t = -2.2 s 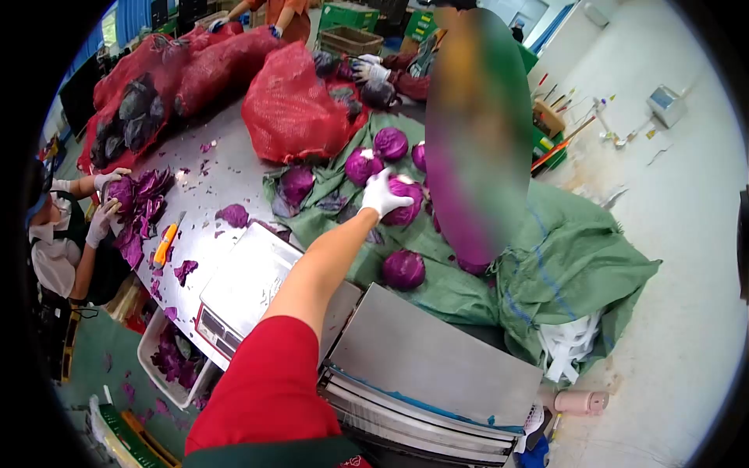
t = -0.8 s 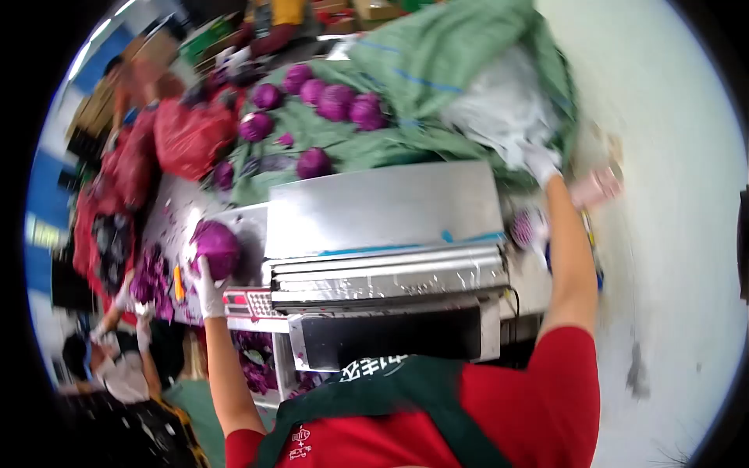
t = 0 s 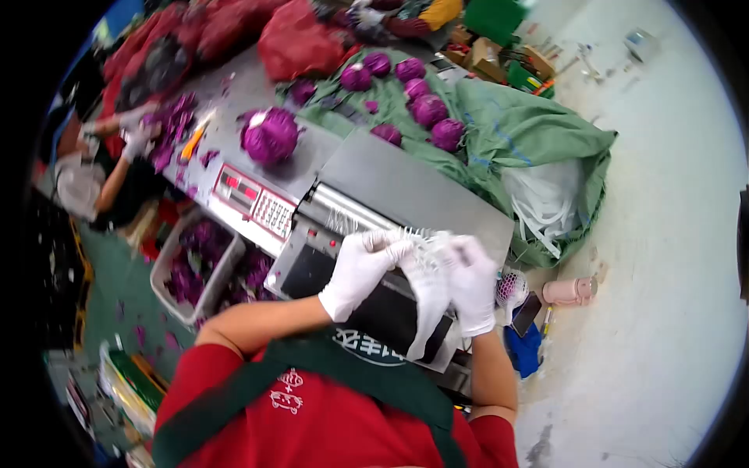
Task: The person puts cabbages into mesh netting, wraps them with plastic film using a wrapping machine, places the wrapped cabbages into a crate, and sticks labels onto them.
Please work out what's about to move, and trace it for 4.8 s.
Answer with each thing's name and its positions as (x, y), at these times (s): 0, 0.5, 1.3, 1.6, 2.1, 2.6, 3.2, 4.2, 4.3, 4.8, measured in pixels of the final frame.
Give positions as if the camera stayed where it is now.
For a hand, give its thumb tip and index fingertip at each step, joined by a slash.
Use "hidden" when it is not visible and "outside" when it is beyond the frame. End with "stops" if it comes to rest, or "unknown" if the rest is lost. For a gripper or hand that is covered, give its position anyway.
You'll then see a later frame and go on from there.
large purple cabbage: (269, 136) (269, 136) (269, 136) (269, 136) (257, 178) (257, 259) (347, 332) (441, 203) stops
white foam mesh sleeve: (428, 281) (430, 300) (296, 210) (287, 127) (279, 183) (284, 263) (341, 326) (440, 201) (439, 205) (445, 191)
left hand: (407, 251)/(410, 249) (384, 236)/(386, 237) (249, 167)/(254, 180) (240, 116)/(236, 123) (244, 155)/(257, 153) (244, 195)/(275, 202) (320, 243)/(345, 252) (443, 197)/(454, 166) (443, 201)/(455, 175) (457, 186)/(463, 154)
right hand: (445, 249)/(450, 249) (408, 247)/(392, 241) (302, 153)/(302, 158) (305, 107)/(309, 115) (291, 139)/(284, 143) (307, 213)/(291, 225) (406, 308)/(382, 301) (476, 187)/(466, 175) (469, 191)/(469, 173) (467, 172)/(468, 164)

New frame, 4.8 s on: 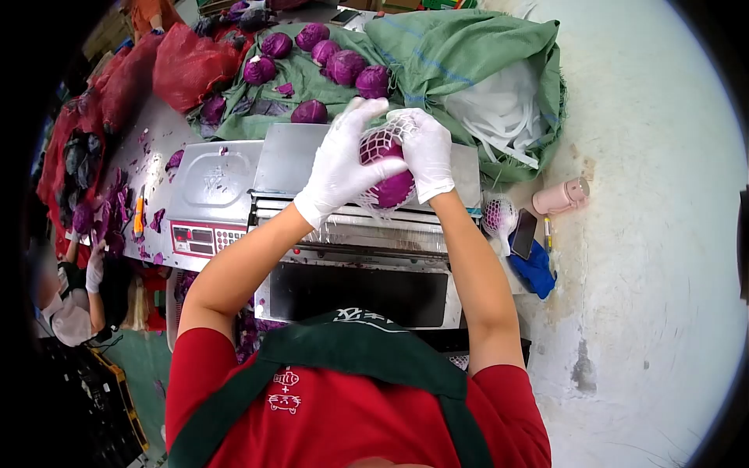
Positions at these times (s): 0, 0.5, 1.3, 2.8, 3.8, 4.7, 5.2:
large purple cabbage: (385, 167) (381, 172) (398, 168) (372, 306) (373, 310) (384, 346) (370, 411)
white foam mesh sleeve: (384, 150) (386, 159) (398, 165) (373, 306) (373, 310) (385, 346) (370, 411)
clear plastic film sheet: hidden hidden (380, 237) (393, 283) (388, 309) (386, 344) (356, 418)
left hand: (387, 147)/(379, 109) (360, 157)/(372, 141) (300, 225)/(329, 216) (361, 276)/(380, 291) (314, 343)/(315, 329) (362, 323)/(377, 331) (397, 356)/(399, 361)
right hand: (395, 124)/(394, 113) (413, 155)/(402, 128) (458, 236)/(441, 227) (418, 294)/(391, 297) (522, 289)/(525, 282) (400, 328)/(388, 329) (420, 335)/(399, 323)

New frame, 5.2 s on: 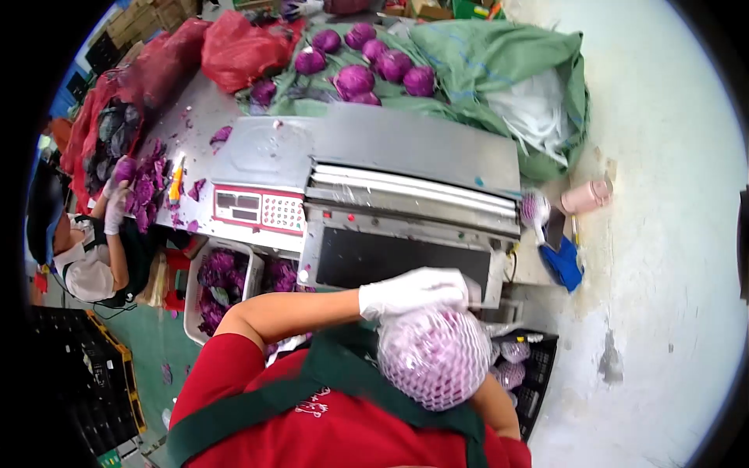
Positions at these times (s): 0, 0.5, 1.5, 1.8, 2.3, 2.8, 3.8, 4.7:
large purple cabbage: (434, 355) (460, 383) (470, 438) (512, 426) hidden hidden hidden hidden
round purple cabbage: (353, 82) (353, 82) (353, 82) (353, 82) (358, 74) (328, 75) (263, 138) (271, 135)
white foam mesh sleeve: (434, 355) (460, 383) (470, 438) (512, 426) hidden hidden hidden hidden
clear plastic film sheet: (432, 346) (468, 384) (471, 438) (512, 426) hidden hidden hidden hidden
left hand: (461, 299)/(460, 309) (450, 324)/(448, 325) (466, 346)/(463, 346) (438, 269)/(442, 263) (364, 83)/(350, 52) (311, 63)/(320, 77) (252, 126)/(239, 120) (328, 114)/(327, 107)
right hand: (473, 295)/(452, 284) (485, 366)/(473, 347) (473, 442)/(469, 445) (523, 347)/(529, 338) (507, 284)/(499, 283) (508, 295)/(498, 297) (541, 161)/(541, 159) (537, 128)/(533, 127)

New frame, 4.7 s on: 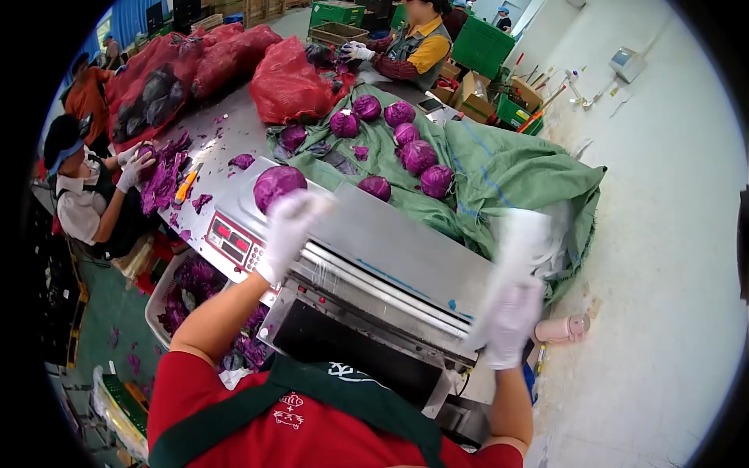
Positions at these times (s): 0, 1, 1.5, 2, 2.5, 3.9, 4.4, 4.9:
round purple cabbage: (280, 190) (280, 190) (280, 190) (280, 190) (241, 255) (408, 265) (414, 249) (420, 262)
white foam mesh sleeve: (511, 269) (361, 373) (319, 270) (285, 182) (248, 250) (410, 263) (414, 249) (420, 265)
left hand: (327, 209)/(329, 200) (339, 299)/(342, 294) (285, 285)/(294, 287) (255, 194)/(253, 199) (225, 216)/(254, 226) (405, 218)/(412, 210) (417, 210)/(424, 209) (404, 226)/(414, 233)
right hand: (514, 285)/(512, 282) (344, 303)/(342, 279) (322, 215)/(311, 225) (300, 172)/(296, 176) (266, 210)/(264, 210) (450, 243)/(436, 234) (450, 218)/(444, 230) (454, 246)/(440, 240)

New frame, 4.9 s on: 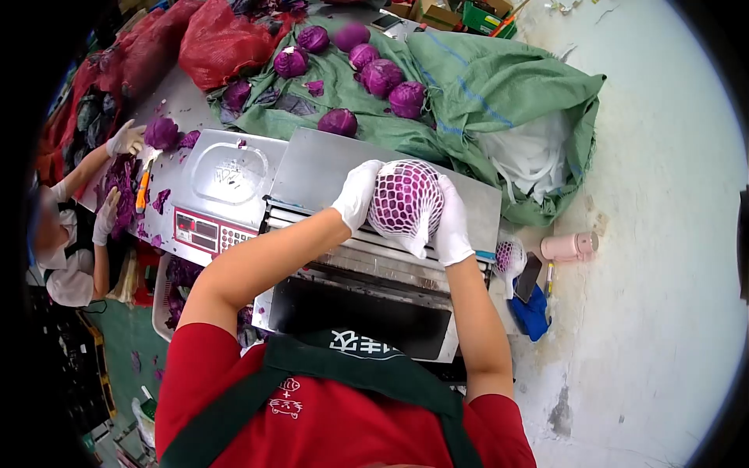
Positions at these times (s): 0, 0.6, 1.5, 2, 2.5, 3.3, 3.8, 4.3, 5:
round purple cabbage: (405, 200) (392, 204) (397, 195) (370, 335) (379, 337) (342, 405) (376, 455) (441, 426) (421, 410)
white foam mesh sleeve: (405, 204) (394, 207) (397, 195) (371, 335) (379, 337) (342, 405) (376, 455) (441, 426) (421, 410)
clear plastic film sheet: hidden (379, 257) (396, 196) (372, 331) (380, 342) (345, 402) (376, 455) (442, 428) (423, 411)
left hand: (377, 162)/(392, 167) (285, 238)/(311, 231) (383, 208)/(384, 156) (362, 298)/(389, 327) (310, 330)/(319, 343) (372, 384)/(382, 368) (421, 441)/(426, 438) (464, 417)/(453, 411) (415, 411)/(445, 407)
right hand: (441, 177)/(423, 172) (472, 285)/(449, 276) (407, 196)/(398, 167) (393, 366)/(371, 348) (440, 364)/(428, 369) (365, 378)/(357, 359) (408, 433)/(394, 418) (450, 435)/(451, 423) (439, 422)/(430, 407)

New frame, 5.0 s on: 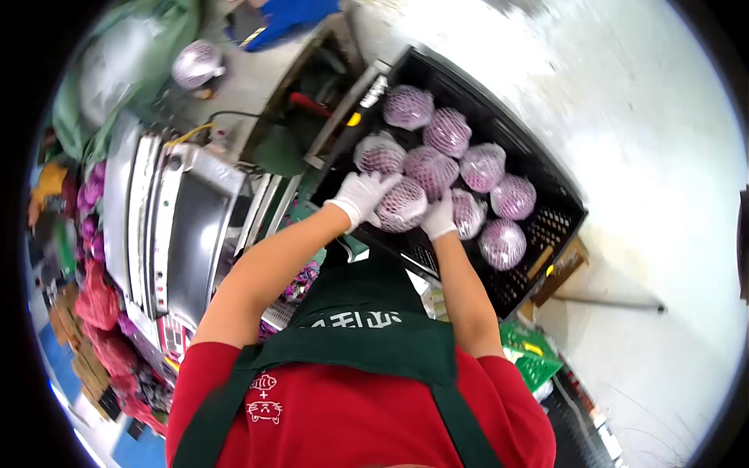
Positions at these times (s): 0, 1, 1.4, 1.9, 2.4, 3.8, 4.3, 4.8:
small purple cabbage with white stem: hidden (91, 260) (94, 253) (107, 313) (128, 325) (134, 329) stops
white foam mesh sleeve: hidden hidden hidden hidden hidden (138, 340) (133, 337) (134, 320)
left hand: (374, 221)/(397, 175) (92, 251)/(95, 272) (95, 242)/(93, 262) (113, 312)/(101, 320) (134, 322)/(121, 336) (114, 340)/(116, 337) (141, 356)/(143, 346) (142, 335)/(141, 333)
right hand: (446, 185)/(423, 182) (256, 141)/(257, 143) (256, 147)/(258, 152) (189, 147)/(197, 142) (123, 93)/(130, 89) (114, 334)/(120, 326) (112, 319)/(118, 320) (125, 307)/(129, 310)

